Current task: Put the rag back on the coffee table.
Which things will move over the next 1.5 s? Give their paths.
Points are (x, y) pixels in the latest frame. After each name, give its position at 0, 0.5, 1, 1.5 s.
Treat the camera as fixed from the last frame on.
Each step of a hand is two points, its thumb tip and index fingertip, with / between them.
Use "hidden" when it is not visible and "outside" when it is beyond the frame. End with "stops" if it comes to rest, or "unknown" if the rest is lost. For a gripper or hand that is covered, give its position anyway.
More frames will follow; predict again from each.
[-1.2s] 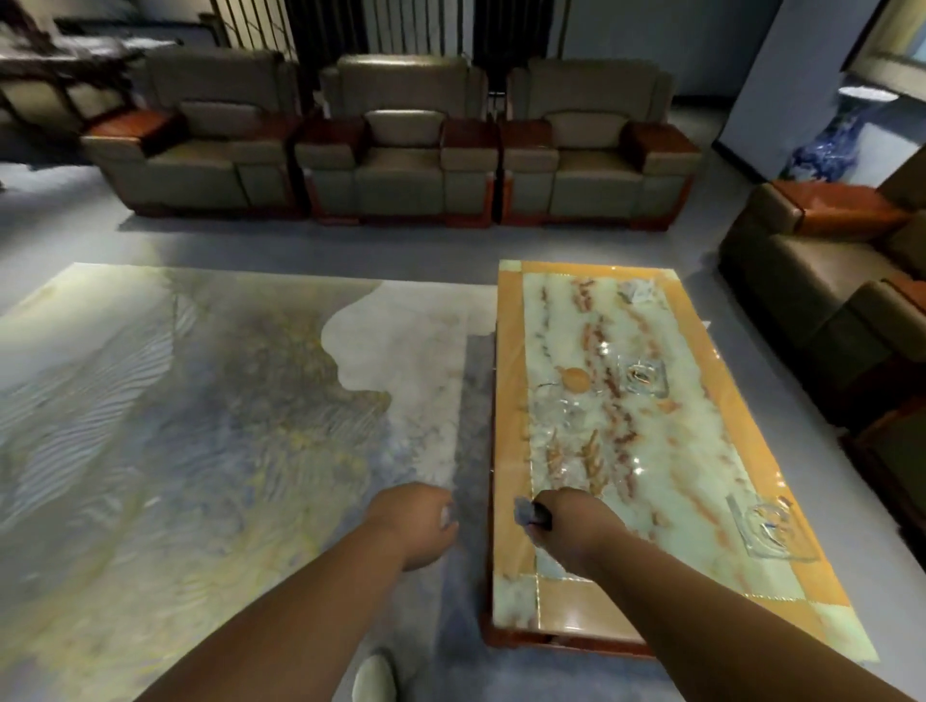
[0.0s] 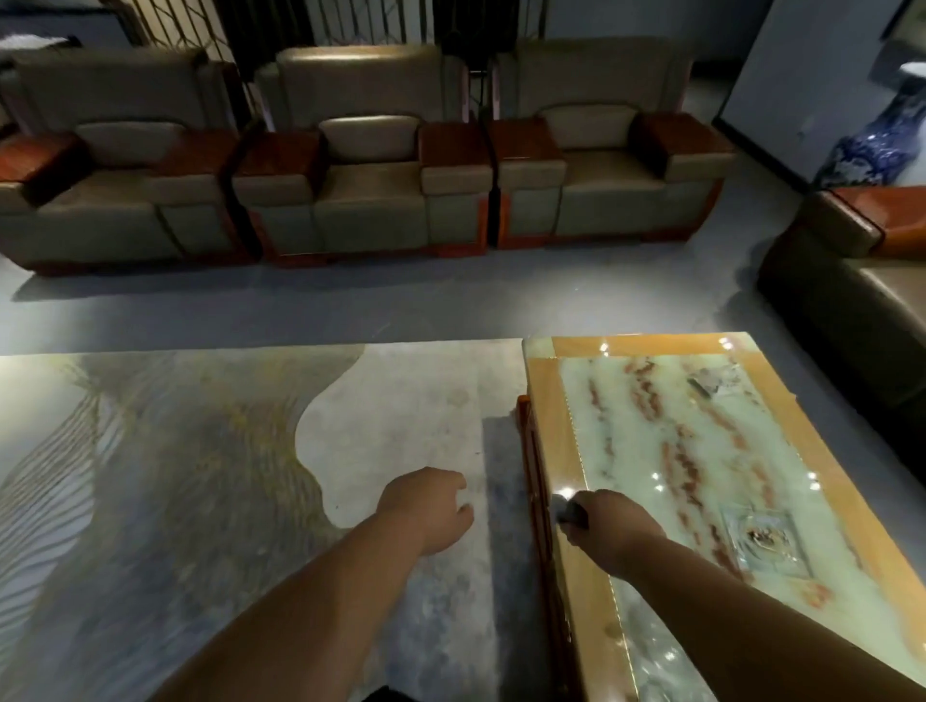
small gray rag: (567, 510) (573, 392) (608, 387) (638, 358)
left hand: (473, 503)/(462, 479) (492, 355)/(491, 350) (558, 344)/(561, 342) (600, 333)/(606, 334)
right hand: (563, 520)/(575, 526) (566, 395)/(575, 401) (604, 390)/(609, 399) (630, 355)/(638, 368)

